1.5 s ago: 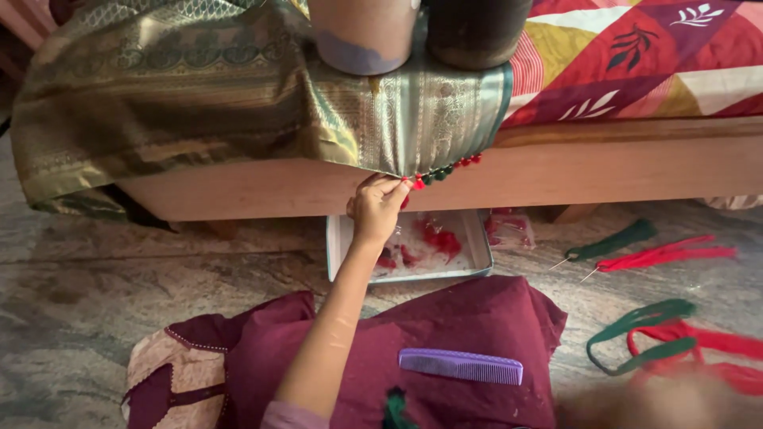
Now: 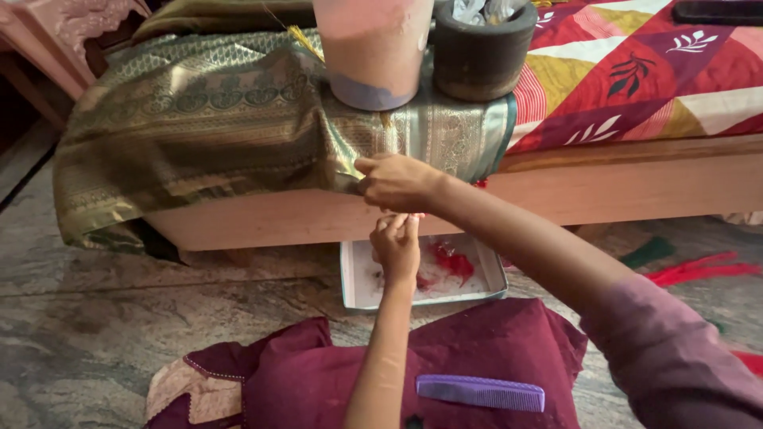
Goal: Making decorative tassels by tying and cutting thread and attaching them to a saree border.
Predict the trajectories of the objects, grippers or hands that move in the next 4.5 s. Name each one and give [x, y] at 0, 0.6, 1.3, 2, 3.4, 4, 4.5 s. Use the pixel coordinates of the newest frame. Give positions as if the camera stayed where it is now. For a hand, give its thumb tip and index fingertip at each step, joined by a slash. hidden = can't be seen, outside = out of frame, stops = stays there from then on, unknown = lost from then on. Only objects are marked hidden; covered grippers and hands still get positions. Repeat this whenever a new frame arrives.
right hand: [378, 200]/[391, 195] [427, 214]/[417, 207] [394, 202]/[399, 200] [408, 217]/[408, 213] [410, 218]/[408, 210] [427, 211]/[421, 203] [420, 206]/[413, 206]

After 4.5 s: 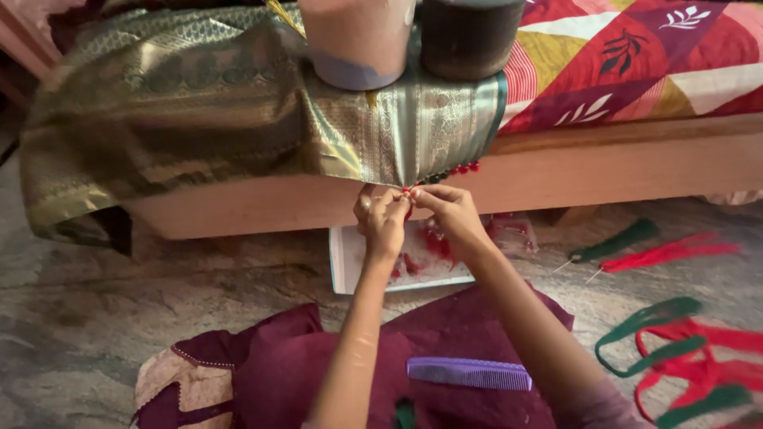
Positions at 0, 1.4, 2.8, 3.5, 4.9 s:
left hand: [407, 196]/[408, 200] [404, 193]/[402, 191] [410, 187]/[410, 187] [412, 187]/[405, 185] [408, 174]/[413, 199]
right hand: [420, 192]/[413, 193] [416, 198]/[415, 189] [421, 195]/[420, 196] [421, 185]/[418, 180] [426, 179]/[427, 180]

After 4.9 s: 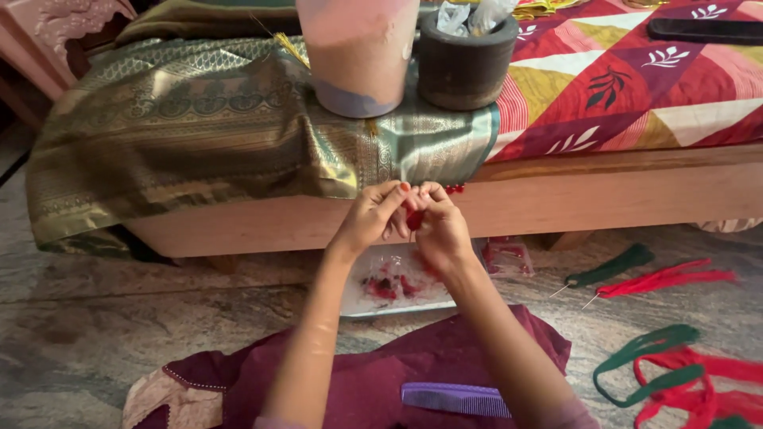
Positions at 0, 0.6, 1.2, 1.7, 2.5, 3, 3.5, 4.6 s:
large metal scissors with black handles: hidden hidden hidden outside outside [500, 353] [456, 276] [473, 284]
short red thread bundle with needle: [414, 218] [410, 219] [397, 214] [390, 210] [386, 204] [385, 204] [385, 210] [386, 228]
left hand: [404, 187]/[410, 211] [403, 185]/[403, 209] [393, 206]/[389, 214] [382, 211]/[383, 212] [372, 202]/[376, 205] [372, 208]/[377, 207] [373, 215]/[376, 216] [382, 215]/[381, 211]
right hand: [423, 192]/[424, 193] [420, 196]/[421, 197] [397, 222]/[403, 214] [403, 296]/[402, 292] outside [500, 383]/[513, 373] [479, 301]/[485, 310] [497, 318]/[506, 323]

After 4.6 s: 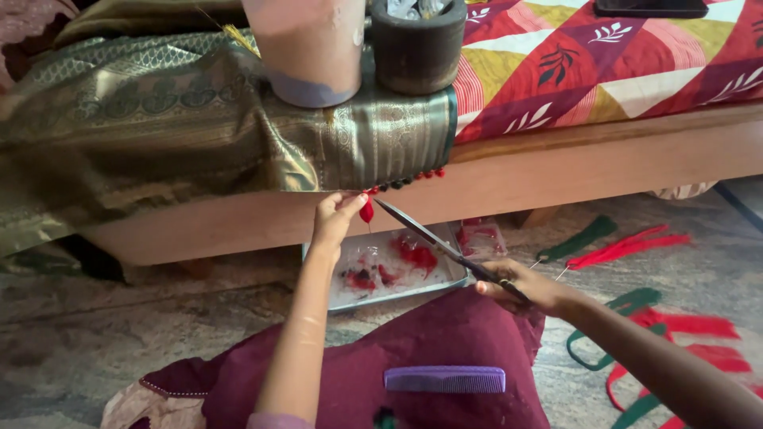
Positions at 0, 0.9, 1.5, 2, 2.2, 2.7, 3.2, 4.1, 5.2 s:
large metal scissors with black handles: [453, 254] [462, 208] [448, 202] [447, 202] [446, 203] [444, 205] [437, 201] outside hidden
short red thread bundle with needle: [367, 211] [366, 216] [362, 218] [365, 217] [365, 218] [363, 215] [357, 206] [339, 245] [342, 386]
left hand: [362, 198]/[361, 194] [365, 200]/[376, 201] [362, 203]/[375, 204] [365, 204]/[377, 205] [365, 203]/[375, 204] [363, 201]/[372, 202] [355, 191]/[362, 197] [338, 233]/[347, 236] [333, 239]/[326, 245]
right hand: [478, 287]/[487, 292] [502, 246]/[519, 225] [479, 234]/[489, 209] [484, 233]/[486, 208] [489, 230]/[491, 213] [478, 240]/[489, 217] [468, 235]/[480, 216] outside [367, 371]/[363, 388]

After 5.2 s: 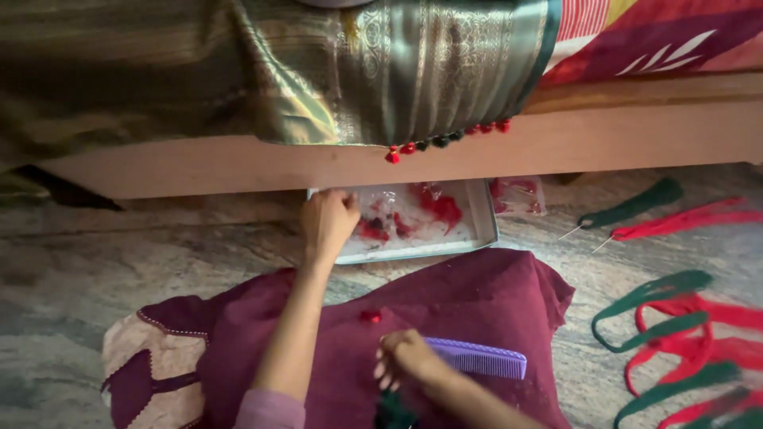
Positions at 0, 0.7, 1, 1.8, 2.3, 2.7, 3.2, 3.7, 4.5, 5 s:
left hand: [357, 197]/[348, 202] [392, 136]/[412, 152] [404, 162]/[405, 158] [375, 134]/[420, 133] [356, 121]/[433, 131] [379, 117]/[434, 138] [430, 141]/[429, 144] [377, 127]/[432, 138] [425, 157]/[430, 157] [393, 123]/[404, 139]
right hand: [384, 342]/[379, 359] [411, 251]/[400, 262] [452, 162]/[444, 165] [446, 174]/[449, 159] [532, 117]/[518, 118] [523, 122]/[515, 125] [461, 151]/[458, 148] [486, 180]/[493, 175] [469, 176]/[465, 177] [472, 178]/[470, 178]

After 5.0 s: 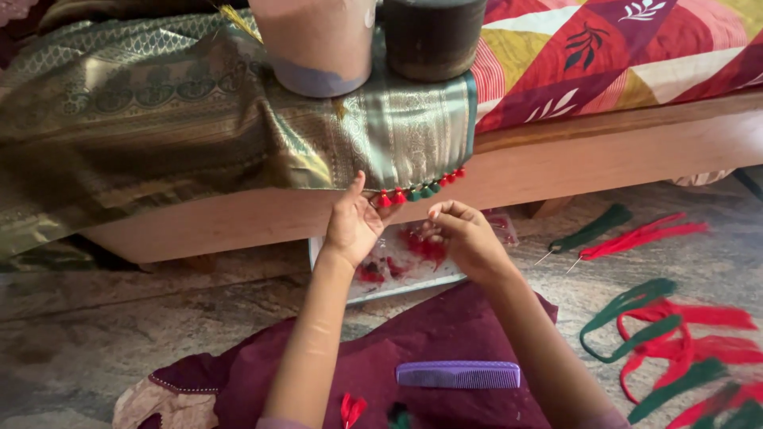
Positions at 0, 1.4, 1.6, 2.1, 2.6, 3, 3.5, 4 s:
large metal scissors with black handles: hidden hidden hidden hidden outside outside outside [481, 314]
left hand: [363, 174]/[373, 186] [406, 216]/[417, 216] [401, 213]/[398, 214] [402, 211]/[399, 204] [382, 196]/[379, 191] [378, 193]/[387, 200] [393, 182]/[403, 179] [399, 141]/[410, 144]
right hand: [435, 214]/[434, 214] [403, 192]/[394, 205] [408, 199]/[397, 206] [410, 208]/[400, 208] [398, 194]/[395, 202] [435, 288]/[429, 298] outside [489, 353]/[501, 336]

